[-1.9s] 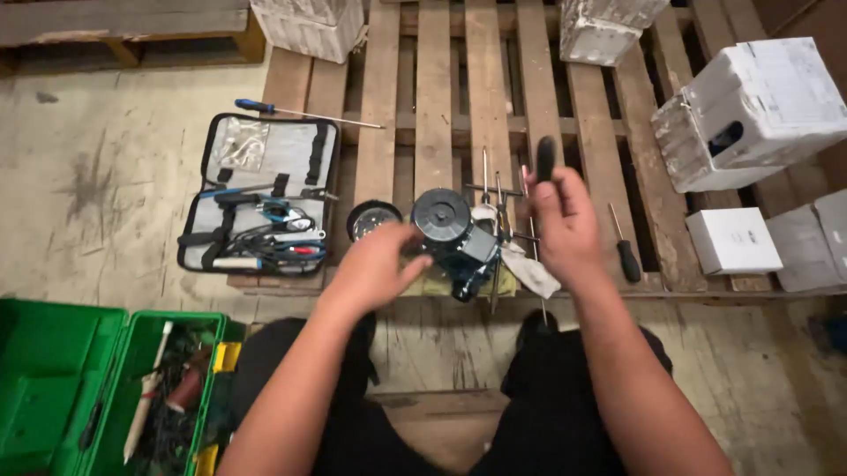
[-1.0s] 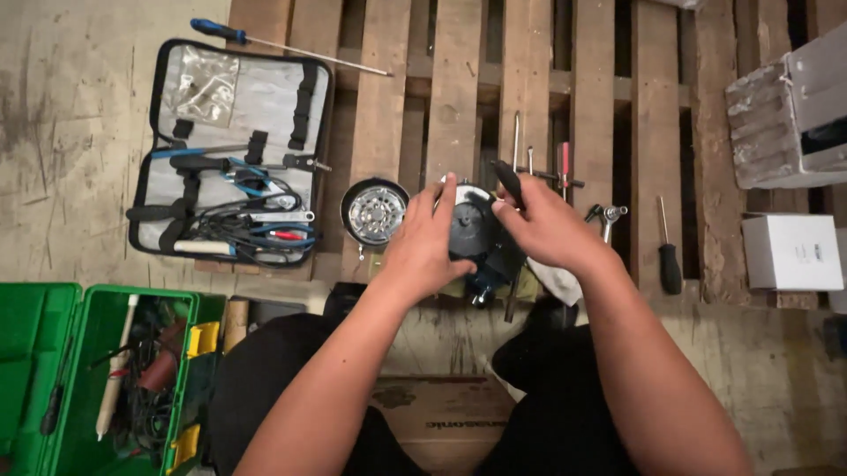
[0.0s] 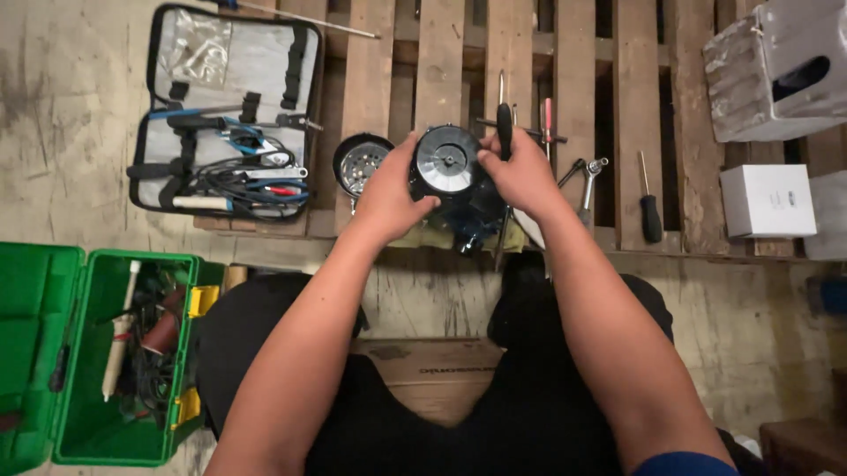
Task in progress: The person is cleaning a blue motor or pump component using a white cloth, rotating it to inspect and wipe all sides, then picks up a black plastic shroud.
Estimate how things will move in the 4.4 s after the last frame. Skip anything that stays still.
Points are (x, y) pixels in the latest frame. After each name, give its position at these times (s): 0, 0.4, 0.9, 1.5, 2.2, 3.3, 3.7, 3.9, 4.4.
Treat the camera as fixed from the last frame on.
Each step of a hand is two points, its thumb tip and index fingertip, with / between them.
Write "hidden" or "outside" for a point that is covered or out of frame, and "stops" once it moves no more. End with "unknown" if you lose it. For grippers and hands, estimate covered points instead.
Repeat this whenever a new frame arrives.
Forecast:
left hand: (439, 201)/(413, 133) (420, 174)/(409, 140) (418, 168)/(418, 143) (401, 192)/(407, 157) (407, 203)/(406, 168) (410, 174)/(409, 160) (417, 167)/(413, 156) stops

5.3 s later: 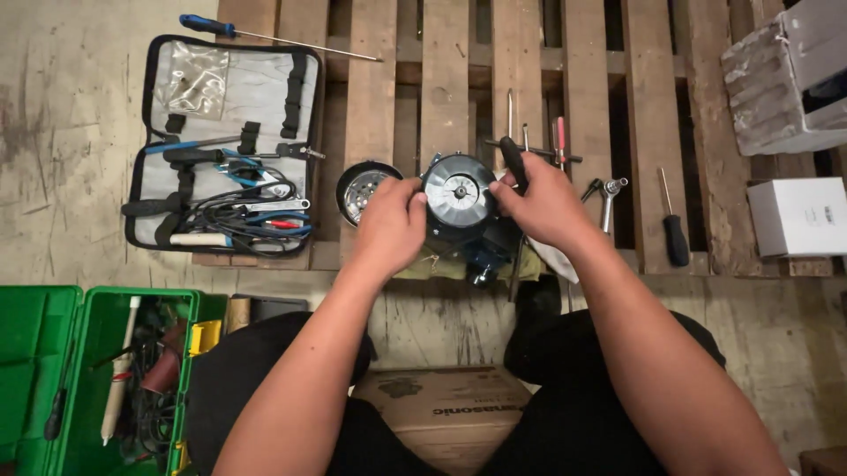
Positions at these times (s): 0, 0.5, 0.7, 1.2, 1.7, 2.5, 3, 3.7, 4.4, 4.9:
blue pump motor: (472, 238) (474, 237) (474, 238) (486, 232) (485, 239) (485, 242) (483, 246) (488, 245) (489, 237) (477, 241)
long black-handled screwdriver: (515, 167) (527, 154) (519, 153) (538, 113) (514, 113) (514, 110) (502, 100) (512, 97) (591, 194) (529, 146)
left hand: (421, 198)/(421, 188) (421, 203)/(420, 184) (425, 202)/(422, 191) (475, 243)/(432, 158) (465, 250)/(437, 163) (471, 247)/(440, 161) (472, 249)/(446, 163) (474, 251)/(455, 157) (474, 251)/(457, 156) (430, 221)/(435, 188)
right hand: (497, 189)/(507, 187) (493, 187)/(510, 182) (488, 186)/(508, 184) (510, 162)/(512, 175) (481, 178)/(498, 177) (482, 177)/(497, 175) (471, 158)/(491, 171) (481, 149)/(496, 166) (566, 216)/(576, 228) (499, 200)/(502, 185)

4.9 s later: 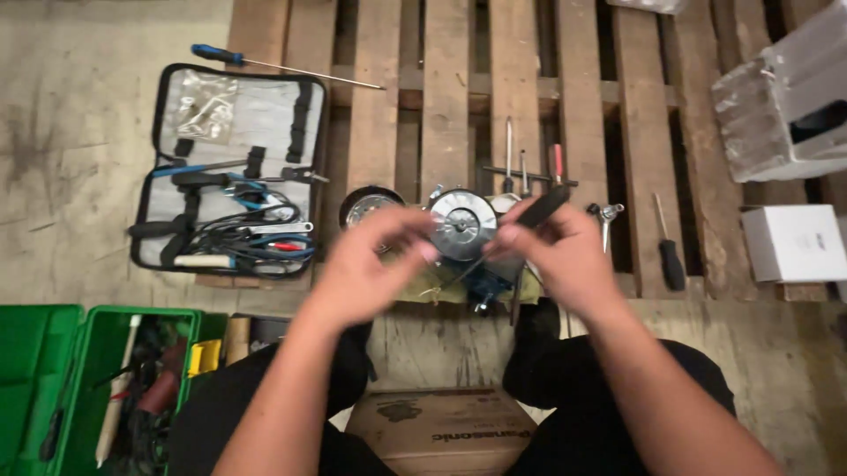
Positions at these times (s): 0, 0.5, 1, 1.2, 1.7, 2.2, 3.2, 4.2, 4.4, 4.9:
long black-handled screwdriver: (523, 222) (339, 208) (376, 217) stops
dark brown-handled flat screwdriver: (524, 175) (524, 175) (524, 175) (524, 175) (540, 185) (586, 305) (506, 292) stops
left hand: (431, 252)/(436, 220) (322, 230)/(324, 226) (358, 238)/(357, 238) (362, 239)/(357, 235) (400, 220)/(403, 189) (469, 277)/(452, 183) stops
right hand: (498, 232)/(501, 217) (503, 174)/(502, 157) (554, 227)/(554, 221) (530, 239)/(533, 220) (522, 230)/(532, 202) (568, 337)/(564, 310) (509, 316)/(518, 298) (501, 309)/(511, 302) stops

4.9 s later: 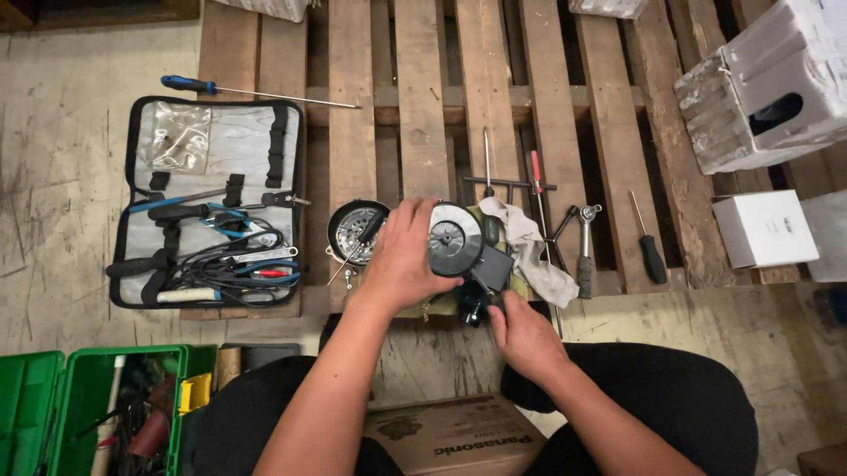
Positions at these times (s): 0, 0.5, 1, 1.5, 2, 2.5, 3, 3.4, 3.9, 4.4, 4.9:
black plastic fan disc: (449, 239) (427, 193) (402, 199) (358, 212) (353, 215) (345, 261) (359, 233) (363, 232) (357, 227) stops
blue pump motor: (474, 271) (450, 252) stops
white cloth: (531, 254) (531, 254) (531, 254) (531, 254) (531, 254) (531, 254) (531, 254) (526, 194) (533, 158) (539, 154) (571, 154)
dark brown-handled flat screwdriver: (494, 299) (497, 288) (557, 245) (527, 247) stops
left hand: (460, 289)/(436, 201) (451, 233)/(411, 167) (415, 206)/(404, 200) (362, 221)/(350, 211) (348, 219)/(338, 220) (343, 266)/(330, 263) (342, 241)/(326, 228) (351, 237)/(332, 223) (411, 248)/(414, 220) (421, 253)/(415, 217) (444, 279)/(418, 213)
right hand: (491, 310)/(503, 311) (498, 298)/(506, 313) (555, 265)/(567, 264) (529, 265)/(538, 250) (482, 310)/(462, 260) (509, 265)/(499, 261) (530, 243)/(525, 235) (524, 237)/(519, 232) (549, 197)/(545, 188) (572, 182)/(569, 160) (590, 173)/(586, 157)

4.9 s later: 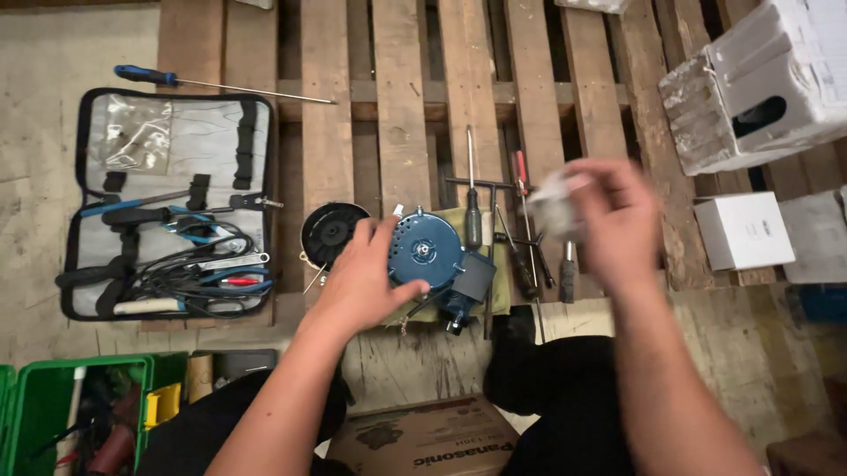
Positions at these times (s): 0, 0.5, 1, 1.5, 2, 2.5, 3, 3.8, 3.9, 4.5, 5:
blue pump motor: (430, 258) (415, 263) (412, 251) (400, 266) (403, 258) (419, 259) (421, 256) (416, 259) (418, 260) (416, 255) (414, 246)
white cloth: (555, 208) (405, 222) (386, 234) (392, 239) (407, 221) (412, 222) (424, 222) (416, 219) (421, 220) (433, 241) (449, 261)
left hand: (423, 292)/(395, 221) (419, 297)/(386, 223) (408, 293)/(377, 203) (406, 290)/(371, 203) (413, 295)/(375, 207) (418, 301)/(376, 206) (419, 302)/(378, 208) (419, 301)/(380, 208) (419, 301)/(381, 208) (412, 302)/(389, 214) (407, 297)/(385, 213)
right hand: (574, 182)/(571, 166) (439, 247)/(430, 240) (403, 286)/(412, 280) (412, 269)/(397, 248) (425, 270)/(420, 246) (447, 249)/(438, 241) (437, 239)/(428, 235) (426, 239)/(415, 234) (432, 238)/(423, 236) (433, 281)/(432, 279) (416, 292)/(412, 268)

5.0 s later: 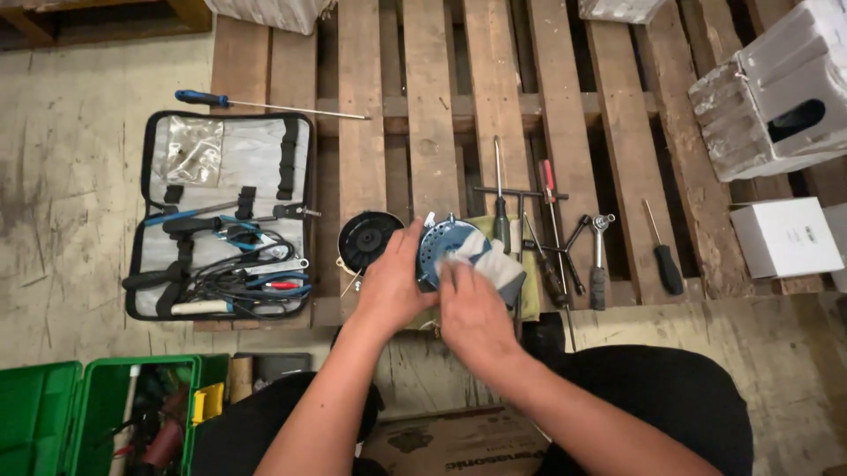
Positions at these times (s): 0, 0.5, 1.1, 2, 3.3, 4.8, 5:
white cloth: (484, 262) (474, 255) (446, 228) (475, 258) (473, 225) (465, 254) (489, 266)
right hand: (448, 296)/(443, 273) (451, 307)/(438, 263) (425, 271)/(421, 251) (488, 260)/(491, 254) (475, 243)/(472, 237) (451, 287)/(440, 273) (490, 290)/(482, 284)

